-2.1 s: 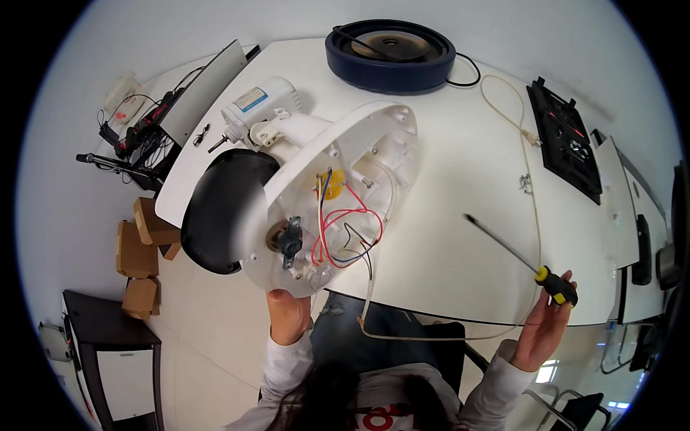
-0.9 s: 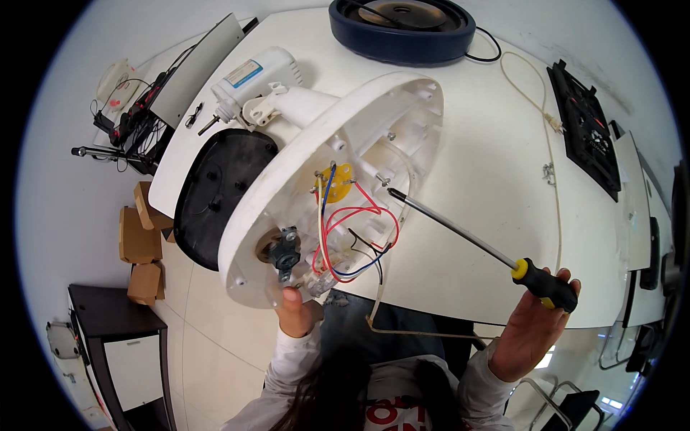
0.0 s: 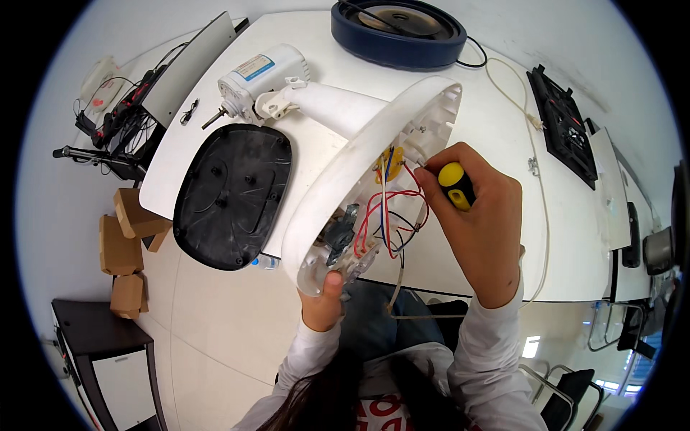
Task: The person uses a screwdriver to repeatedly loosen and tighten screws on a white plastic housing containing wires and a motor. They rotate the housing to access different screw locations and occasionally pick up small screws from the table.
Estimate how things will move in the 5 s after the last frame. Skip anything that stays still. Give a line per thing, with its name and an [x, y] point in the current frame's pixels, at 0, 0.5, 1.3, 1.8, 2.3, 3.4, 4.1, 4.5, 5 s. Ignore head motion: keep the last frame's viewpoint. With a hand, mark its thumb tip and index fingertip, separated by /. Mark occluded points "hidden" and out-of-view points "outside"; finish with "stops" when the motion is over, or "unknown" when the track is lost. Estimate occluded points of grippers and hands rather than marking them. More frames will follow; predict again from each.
black and yellow screwdriver: [456, 185] [458, 181] [534, 174] [625, 244] [635, 191] [516, 138] [592, 257] [551, 244] [503, 265]
white fan housing with wires and motor: [367, 181] [370, 183] [350, 177] [341, 177] [333, 180] [334, 182] [352, 172] [359, 168] [355, 172]
small silver screw: [417, 165] [420, 163] hidden hidden hidden hidden [513, 138] stops
left hand: [332, 277]/[316, 237] [334, 274]/[314, 233] [316, 276]/[298, 235] [306, 278]/[304, 242] [299, 278]/[285, 242] [303, 284]/[296, 248] [308, 270]/[293, 235] [337, 266]/[304, 228] [337, 274]/[299, 238]
right hand: [423, 174]/[440, 172] [424, 171]/[438, 167] [528, 177]/[534, 171] [639, 266]/[656, 228] [618, 177]/[625, 165] [516, 140]/[517, 131] [616, 209]/[621, 180] [605, 272]/[600, 251] [560, 289]/[558, 267]

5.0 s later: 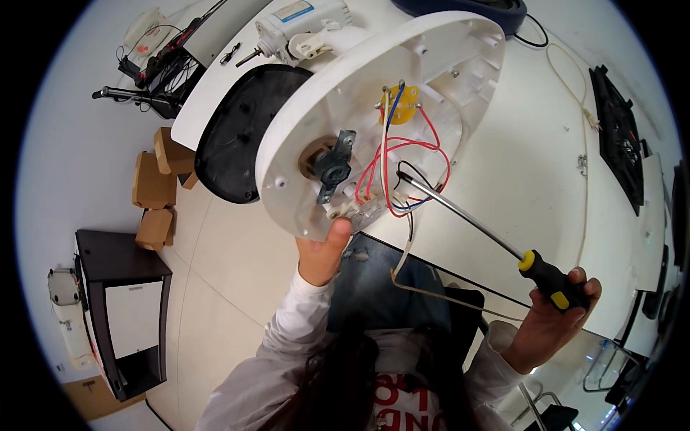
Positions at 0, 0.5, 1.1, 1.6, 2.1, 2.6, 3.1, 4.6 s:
black and yellow screwdriver: [528, 262] [517, 308] [491, 297] [491, 298] [477, 330] [498, 341] [493, 348] [414, 328]
white fan housing with wires and motor: [383, 121] [381, 123] [380, 127] [378, 127] [373, 130] [364, 129] [371, 128] [329, 139]
left hand: [342, 225]/[314, 182] [327, 227]/[311, 183] [293, 225]/[297, 189] [314, 225]/[298, 187] [330, 228]/[316, 183] [353, 226]/[353, 186] [358, 227]/[360, 190] [408, 366]/[429, 336]
right hand: [582, 311]/[586, 284] [572, 327]/[576, 311] [539, 346]/[555, 316] [534, 343]/[556, 323] [508, 383]/[539, 353] [532, 401]/[544, 353] [510, 423]/[539, 353] [425, 375]/[406, 371]

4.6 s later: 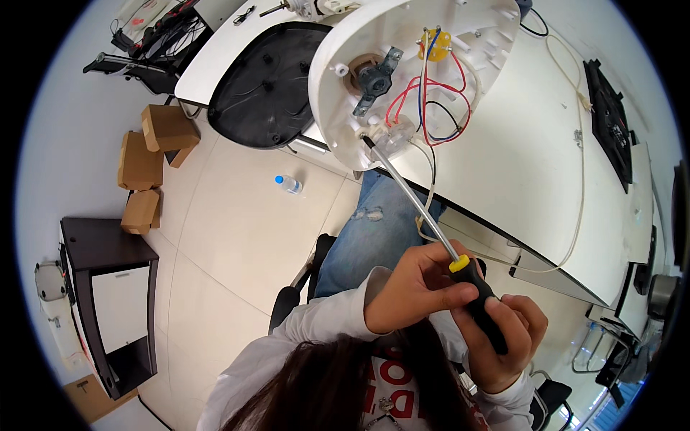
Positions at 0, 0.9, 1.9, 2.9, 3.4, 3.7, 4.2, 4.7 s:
black and yellow screwdriver: [460, 265] [448, 259] [447, 256] [503, 231] [519, 211] [521, 219] [511, 217] [519, 215]
white fan housing with wires and motor: [410, 70] [410, 70] [410, 70] [437, 48] [444, 44] stops
left hand: [472, 295]/[475, 273] [462, 306]/[475, 266] [459, 304]/[458, 245] [402, 117]/[369, 79] [416, 164]/[392, 133] [534, 268]/[535, 234] [541, 261]/[534, 225] [547, 244]/[542, 212]
right hand: [467, 320]/[455, 314] [465, 316]/[486, 303] [506, 333]/[497, 283] [527, 301]/[546, 280] [544, 266]/[564, 251] [545, 277]/[574, 278] [541, 270]/[560, 249] [590, 274]/[565, 246]

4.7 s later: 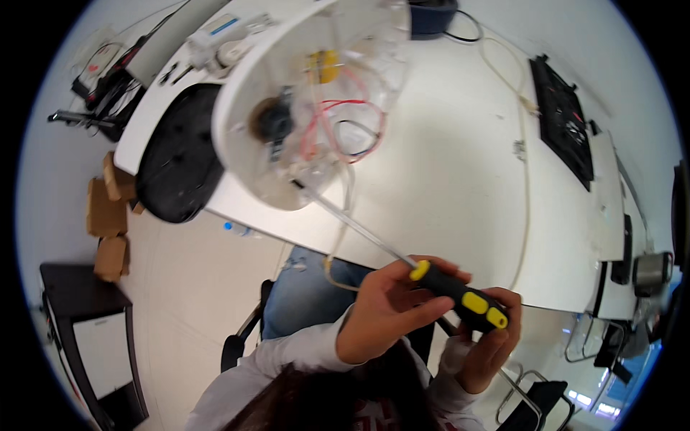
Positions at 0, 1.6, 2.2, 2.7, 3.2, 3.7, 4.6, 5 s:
black and yellow screwdriver: [420, 270] [433, 269] [439, 277] [524, 260] [566, 237] [564, 236] [563, 234] [495, 274]
small silver screw: [286, 177] [286, 177] [306, 184] [378, 212] [496, 114] [498, 114] [486, 89] [486, 89]
left hand: [450, 305]/[452, 263] [282, 188]/[310, 172] [298, 190]/[313, 176] [387, 223]/[392, 203] [491, 109]/[491, 108] [490, 110]/[491, 109] [557, 177]/[566, 160] [316, 259]/[317, 241]
right hand: [514, 332]/[495, 290] [461, 321]/[484, 308] [463, 326]/[481, 319] [536, 301]/[548, 284] [565, 278]/[570, 270] [565, 280]/[569, 269] [570, 281]/[574, 268] [536, 320]/[545, 289]

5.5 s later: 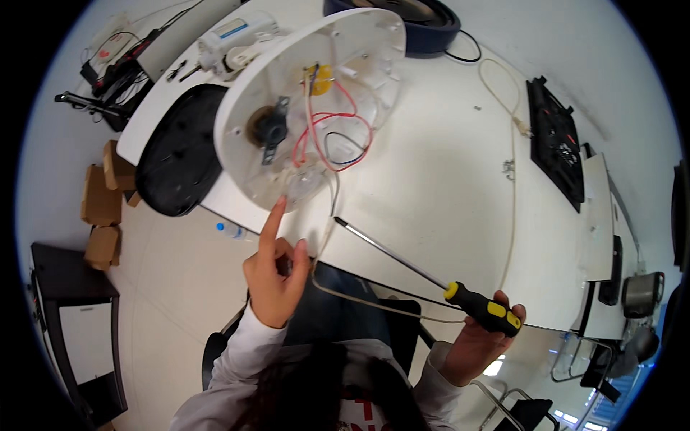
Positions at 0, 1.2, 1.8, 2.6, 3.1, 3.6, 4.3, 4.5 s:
black and yellow screwdriver: [453, 291] [638, 228] [506, 122] [495, 113] [491, 106] [592, 198] [463, 257] [441, 260]
left hand: [300, 246]/[278, 200] [290, 259]/[299, 250] [292, 254]/[303, 252] [290, 261]/[302, 257] [292, 263]/[305, 256] [300, 253]/[314, 245] [307, 257]/[297, 212] [304, 261]/[297, 217]
right hand: [505, 336]/[517, 303] [664, 264]/[667, 243] [497, 125]/[501, 116] [486, 118]/[490, 114] [483, 114]/[488, 109] [569, 201]/[577, 174] [540, 278]/[538, 247] [509, 290]/[514, 259]

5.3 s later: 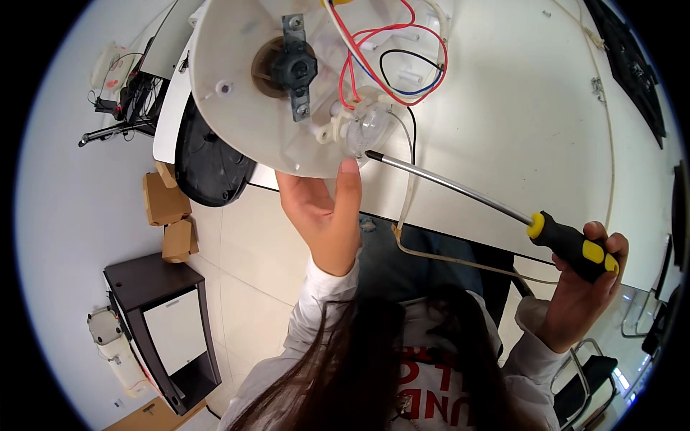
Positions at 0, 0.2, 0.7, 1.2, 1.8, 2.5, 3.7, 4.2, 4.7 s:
black and yellow screwdriver: [537, 226] [530, 224] [523, 224] [528, 229] [522, 242] [519, 255] [518, 258] [516, 268] [509, 265]
left hand: [348, 162]/[299, 129] [347, 160]/[308, 132] [340, 158]/[313, 141] [349, 161]/[314, 138] [349, 159]/[315, 134] [349, 162]/[313, 134] [347, 157]/[320, 133] unknown
right hand: [613, 274]/[604, 236] [606, 265]/[597, 231] [604, 261]/[593, 231] [603, 268]/[594, 237] [582, 309]/[595, 266] [548, 334]/[591, 292] [575, 330]/[591, 291] [549, 331]/[573, 325] [556, 357]/[593, 292]

